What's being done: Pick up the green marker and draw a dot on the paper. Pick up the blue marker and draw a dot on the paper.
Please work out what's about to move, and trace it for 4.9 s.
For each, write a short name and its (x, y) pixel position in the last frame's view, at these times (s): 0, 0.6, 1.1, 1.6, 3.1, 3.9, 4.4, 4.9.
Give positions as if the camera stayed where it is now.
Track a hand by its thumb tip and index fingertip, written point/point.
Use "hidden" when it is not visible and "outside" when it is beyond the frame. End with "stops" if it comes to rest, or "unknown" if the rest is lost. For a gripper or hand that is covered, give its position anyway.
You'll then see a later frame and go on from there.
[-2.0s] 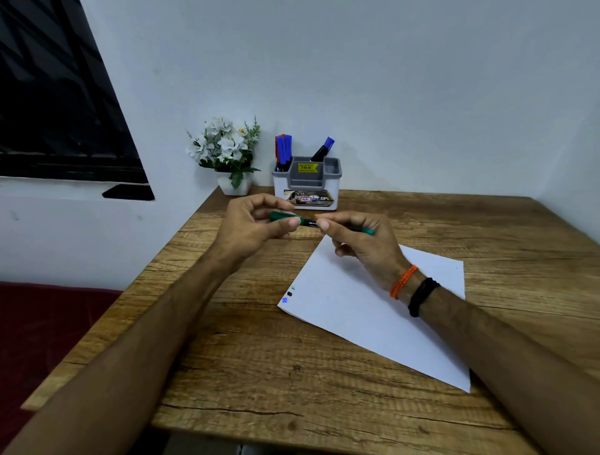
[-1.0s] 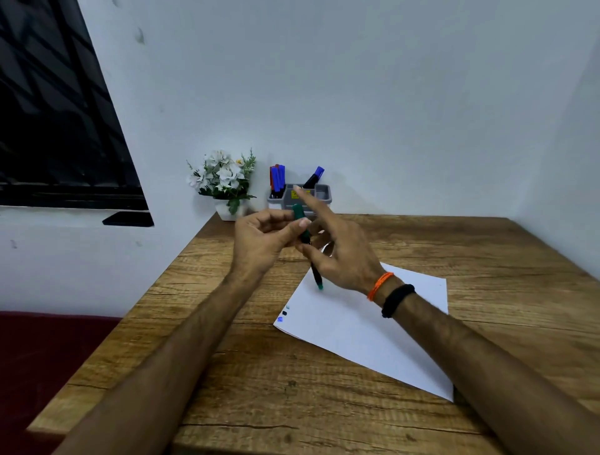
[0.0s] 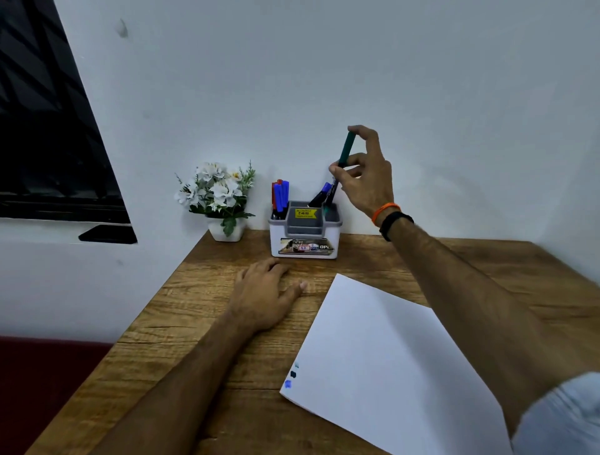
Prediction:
green marker: (338, 173) hidden hidden hidden (326, 205) stops
blue marker: (279, 202) (279, 202) (279, 201) (313, 180) (349, 285) (364, 280) (350, 321) (348, 322)
blue marker cap: (278, 197) (278, 197) (278, 195) (301, 145) (308, 304) (288, 303) (284, 307) (284, 307)
left hand: (304, 280)/(290, 262) (304, 279)/(289, 263) (303, 279)/(288, 263) (303, 280)/(287, 262) (336, 292)/(338, 305) (325, 320)/(317, 295) (310, 328)/(314, 304) (306, 329)/(313, 304)
right hand: (333, 167)/(353, 131) (321, 198)/(326, 173) (272, 207)/(285, 207) (302, 160)/(301, 161) (331, 280)/(341, 295) (350, 275)/(334, 274) (316, 334)/(307, 338) (312, 341)/(306, 346)

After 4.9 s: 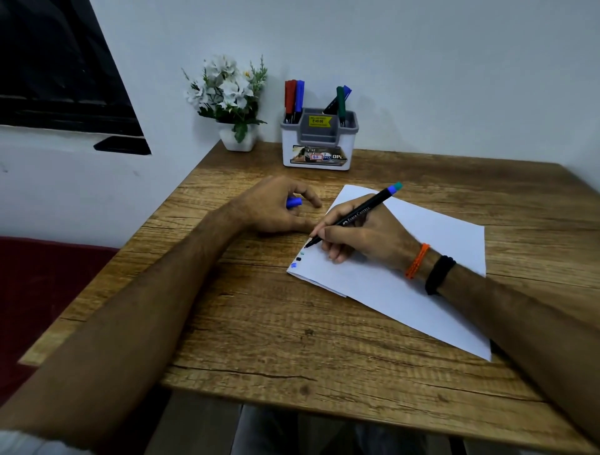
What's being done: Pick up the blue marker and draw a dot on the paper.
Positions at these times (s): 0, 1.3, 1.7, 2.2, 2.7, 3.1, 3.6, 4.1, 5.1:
blue marker: (354, 215) (352, 216) (352, 216) (371, 193) (386, 174) (386, 175) (365, 179) (342, 183) (333, 175)
blue marker cap: (294, 203) (294, 203) (294, 203) (291, 195) (306, 180) (307, 180) (310, 181) (308, 173) (318, 147)
left hand: (315, 224)/(322, 205) (318, 225)/(321, 204) (320, 223)/(322, 204) (315, 208)/(317, 192) (312, 185)/(321, 181) (314, 185)/(322, 181) (322, 186)/(328, 181) (314, 169)/(316, 176) (321, 153)/(301, 134)
right hand: (320, 231)/(314, 236) (319, 233)/(314, 237) (319, 234)/(316, 237) (338, 191)/(324, 199) (365, 169)/(353, 171) (365, 171)/(354, 173) (358, 165)/(355, 178) (350, 181)/(347, 186) (332, 194)/(340, 169)

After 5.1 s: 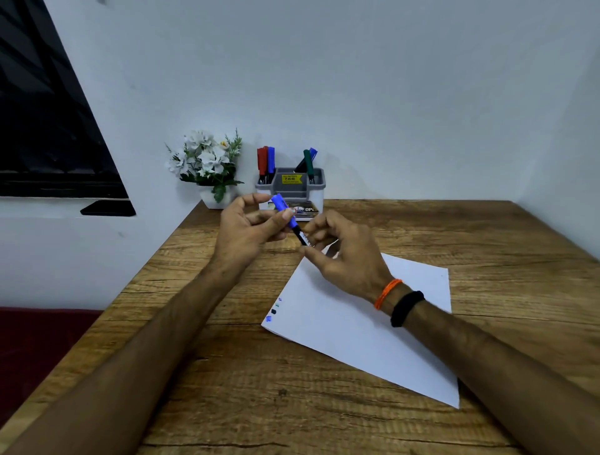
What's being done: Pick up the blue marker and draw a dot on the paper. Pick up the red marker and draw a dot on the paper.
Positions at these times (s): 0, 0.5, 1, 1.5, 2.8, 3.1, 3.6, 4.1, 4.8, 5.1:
blue marker: (299, 233) (312, 215) (319, 137) (310, 165) stops
red marker: (262, 165) (262, 165) (262, 165) (262, 165) (285, 145) (323, 214) (329, 250) (325, 216) (319, 231) (318, 230)
blue marker cap: (283, 209) (313, 186) (323, 113) (309, 159) stops
red marker cap: (262, 160) (262, 160) (262, 160) (262, 160) (281, 114) (292, 190) (295, 234) (298, 231) (286, 246) (284, 244)
left hand: (288, 213)/(270, 196) (291, 221)/(283, 214) (290, 242)/(279, 227) (290, 241)/(279, 228) (290, 242)/(278, 227) (290, 243)/(278, 230) (300, 245)/(300, 223) (291, 230)/(293, 234) (310, 239)/(316, 245) (313, 236)/(322, 239)
right hand: (301, 248)/(306, 226) (300, 230)/(312, 157) (308, 152)/(327, 91) (304, 171)/(307, 147) (278, 111)/(283, 115) (292, 190)/(296, 195) (299, 235)/(310, 237) (322, 208)/(323, 213) (308, 225)/(312, 236) (308, 224)/(311, 234)

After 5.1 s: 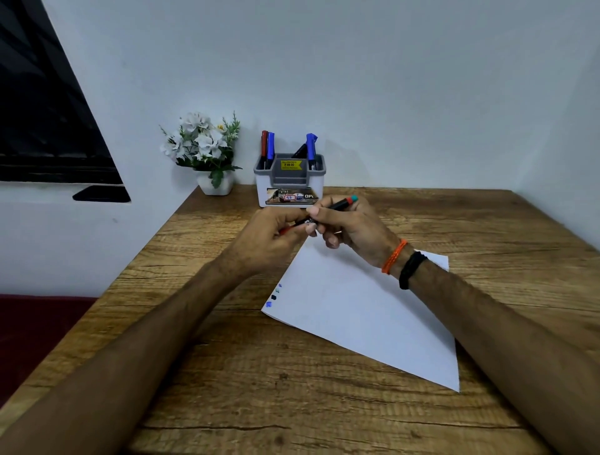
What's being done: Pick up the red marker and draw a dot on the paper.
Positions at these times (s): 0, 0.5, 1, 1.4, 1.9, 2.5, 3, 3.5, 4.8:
red marker: (319, 216) (333, 213) (327, 236) (324, 248) (321, 249) (322, 250) (323, 249) (324, 249) (343, 218)
red marker cap: (284, 231) (258, 229) (261, 242) (260, 243) (260, 242) (261, 242) (262, 242) (261, 242) (267, 222)
left hand: (314, 222)/(323, 226) (294, 239)/(291, 222) (289, 254)/(289, 240) (292, 259)/(289, 240) (292, 259)/(289, 240) (292, 260)/(290, 240) (292, 259)/(290, 238) (292, 261)/(290, 239) (277, 228)/(282, 221)
right hand: (309, 210)/(311, 220) (340, 202)/(312, 204) (302, 249)/(284, 255) (295, 265)/(288, 270) (293, 267)/(287, 272) (294, 268)/(289, 273) (294, 267)/(289, 272) (296, 267)/(289, 273) (313, 214)/(308, 218)

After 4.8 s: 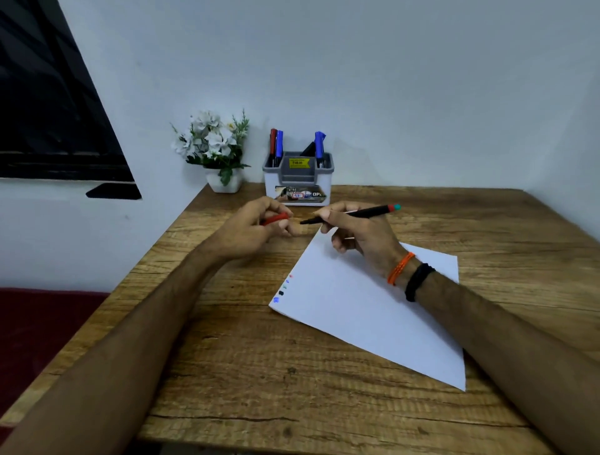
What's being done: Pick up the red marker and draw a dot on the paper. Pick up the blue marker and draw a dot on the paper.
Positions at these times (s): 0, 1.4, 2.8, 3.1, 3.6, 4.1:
red marker: (352, 215) (317, 219) (337, 134) (332, 123) (320, 148) hidden
red marker cap: (276, 219) (286, 216) (340, 105) (337, 98) (320, 143) hidden
left hand: (285, 224)/(290, 218) (296, 212)/(297, 222) (296, 230)/(283, 215) stops
right hand: (322, 210)/(317, 215) (328, 211)/(337, 222) (324, 156)/(346, 79) (318, 142)/(343, 78) (316, 155)/(319, 127) (277, 146)/(286, 137)

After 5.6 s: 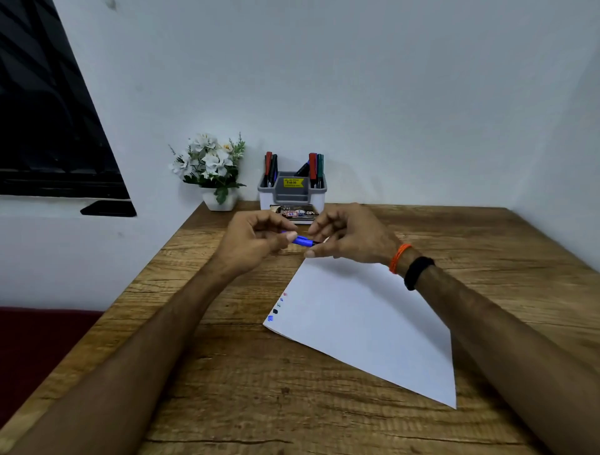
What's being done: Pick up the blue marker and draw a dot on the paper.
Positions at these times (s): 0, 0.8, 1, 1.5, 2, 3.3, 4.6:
blue marker: (330, 248) (314, 231) (315, 232) (330, 218) (327, 251) (327, 263) (328, 262)
blue marker cap: (302, 241) (284, 247) (285, 248) (268, 243) (264, 257) stops
left hand: (294, 239)/(294, 229) (309, 240)/(309, 253) (311, 239)/(313, 251) (304, 248)/(297, 232) (297, 268)/(292, 253) (293, 276)/(289, 256) (293, 276)/(290, 256)
right hand: (306, 253)/(311, 235) (309, 231)/(310, 231) (310, 229)/(310, 237) (325, 214)/(332, 217) (301, 259)/(305, 259) (299, 277)/(294, 282) (301, 278)/(293, 283)

